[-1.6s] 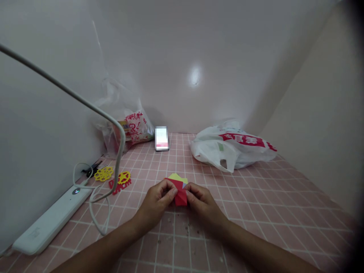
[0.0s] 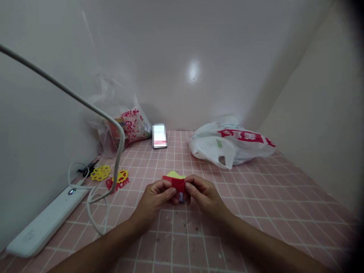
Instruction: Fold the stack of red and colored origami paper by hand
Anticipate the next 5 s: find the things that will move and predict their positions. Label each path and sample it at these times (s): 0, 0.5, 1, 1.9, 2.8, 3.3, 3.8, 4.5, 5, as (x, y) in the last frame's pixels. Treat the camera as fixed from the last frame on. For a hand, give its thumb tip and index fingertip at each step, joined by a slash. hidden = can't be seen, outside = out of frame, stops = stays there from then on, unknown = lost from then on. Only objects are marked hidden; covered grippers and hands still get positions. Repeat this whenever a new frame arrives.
small red origami paper: (179, 186) (178, 192) (177, 191) (177, 192) (178, 191) (181, 192) (175, 189) (176, 193) (176, 188)
left hand: (178, 189)/(177, 191) (181, 194)/(182, 195) (180, 193)/(181, 197) (181, 194)/(182, 196) (182, 195)/(179, 203) (182, 195)/(173, 202) (180, 191)/(175, 197) (182, 195)/(180, 200) (175, 186)/(174, 193)
right hand: (184, 184)/(182, 189) (184, 189)/(181, 194) (183, 189)/(180, 192) (184, 189)/(182, 191) (181, 191)/(181, 194) (182, 185)/(186, 192) (178, 188)/(178, 196) (178, 191)/(184, 197) (179, 188)/(183, 193)

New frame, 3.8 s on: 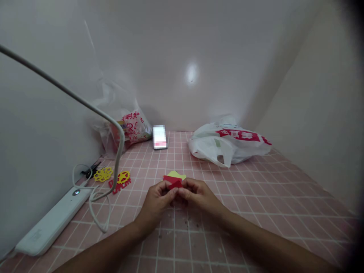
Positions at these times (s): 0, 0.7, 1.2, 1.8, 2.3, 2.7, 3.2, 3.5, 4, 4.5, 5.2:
left hand: (181, 188)/(176, 195) (183, 193)/(181, 198) (176, 184)/(175, 191) (179, 188)/(178, 188) (177, 188)/(178, 188) (179, 188)/(179, 188) (178, 189)/(178, 188) (179, 191)/(179, 193) (178, 190)/(173, 186) stops
right hand: (179, 186)/(180, 194) (179, 188)/(185, 195) (180, 186)/(183, 191) (180, 188)/(181, 194) (185, 186)/(181, 191) (184, 187)/(181, 194) (184, 187)/(182, 197) (182, 191)/(182, 190) (183, 193)/(182, 195) (183, 189)/(182, 190) (183, 189)/(182, 190)

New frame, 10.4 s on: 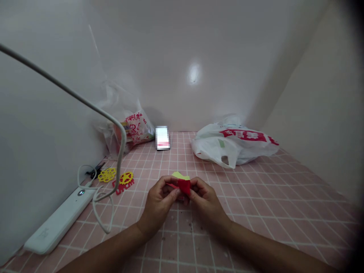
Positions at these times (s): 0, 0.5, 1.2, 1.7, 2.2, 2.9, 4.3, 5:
small red origami paper: (184, 187) (184, 187) (183, 189) (183, 189) (182, 190) (183, 192) (180, 188) (176, 185)
left hand: (182, 189)/(179, 183) (181, 189)/(177, 183) (182, 189)/(175, 186) (183, 190)/(175, 188) (184, 192)/(182, 191) (183, 191)/(180, 196) (180, 187)/(177, 180) (177, 184)/(173, 177)
right hand: (184, 188)/(186, 190) (185, 188)/(186, 190) (184, 190)/(185, 192) (185, 189)/(185, 192) (184, 190)/(183, 193) (181, 193)/(187, 200) (185, 190)/(182, 184) (186, 195)/(176, 177)

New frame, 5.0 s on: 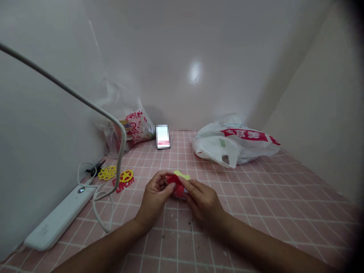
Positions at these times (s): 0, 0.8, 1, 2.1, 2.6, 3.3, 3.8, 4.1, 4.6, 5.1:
small red origami paper: (176, 184) (180, 186) (180, 185) (182, 186) stops
left hand: (177, 182)/(173, 175) (180, 185)/(180, 182) (181, 186)/(181, 182) (180, 187)/(182, 186) (178, 183)/(181, 184) stops
right hand: (186, 193)/(176, 176) (183, 192)/(179, 183) (184, 189)/(180, 183) (185, 188)/(183, 188) (185, 187)/(184, 184) (187, 190)/(183, 184) (187, 189)/(183, 183) (187, 188)/(183, 183) (186, 187)/(185, 182) (186, 186)/(187, 182)

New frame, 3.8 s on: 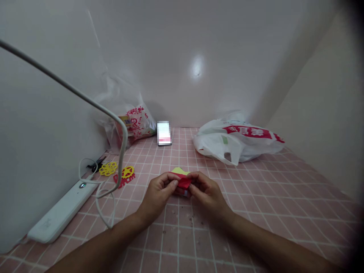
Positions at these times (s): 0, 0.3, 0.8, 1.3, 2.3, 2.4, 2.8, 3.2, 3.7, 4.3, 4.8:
left hand: (181, 181)/(181, 182) (182, 180)/(184, 182) (182, 181)/(184, 179) (182, 185)/(182, 180) (182, 185)/(181, 185) (182, 185)/(181, 185) (182, 186)/(181, 186) (182, 186)/(181, 187) (180, 186)/(180, 189) (181, 183)/(184, 186) (182, 189)/(181, 178)
right hand: (189, 186)/(185, 180) (189, 185)/(185, 180) (188, 184)/(186, 179) (188, 183)/(188, 179) (187, 186)/(188, 188) (187, 187)/(187, 189) (187, 185)/(187, 190) (186, 188)/(185, 191) (187, 188)/(185, 194) (185, 189)/(184, 192) (186, 188)/(186, 189)

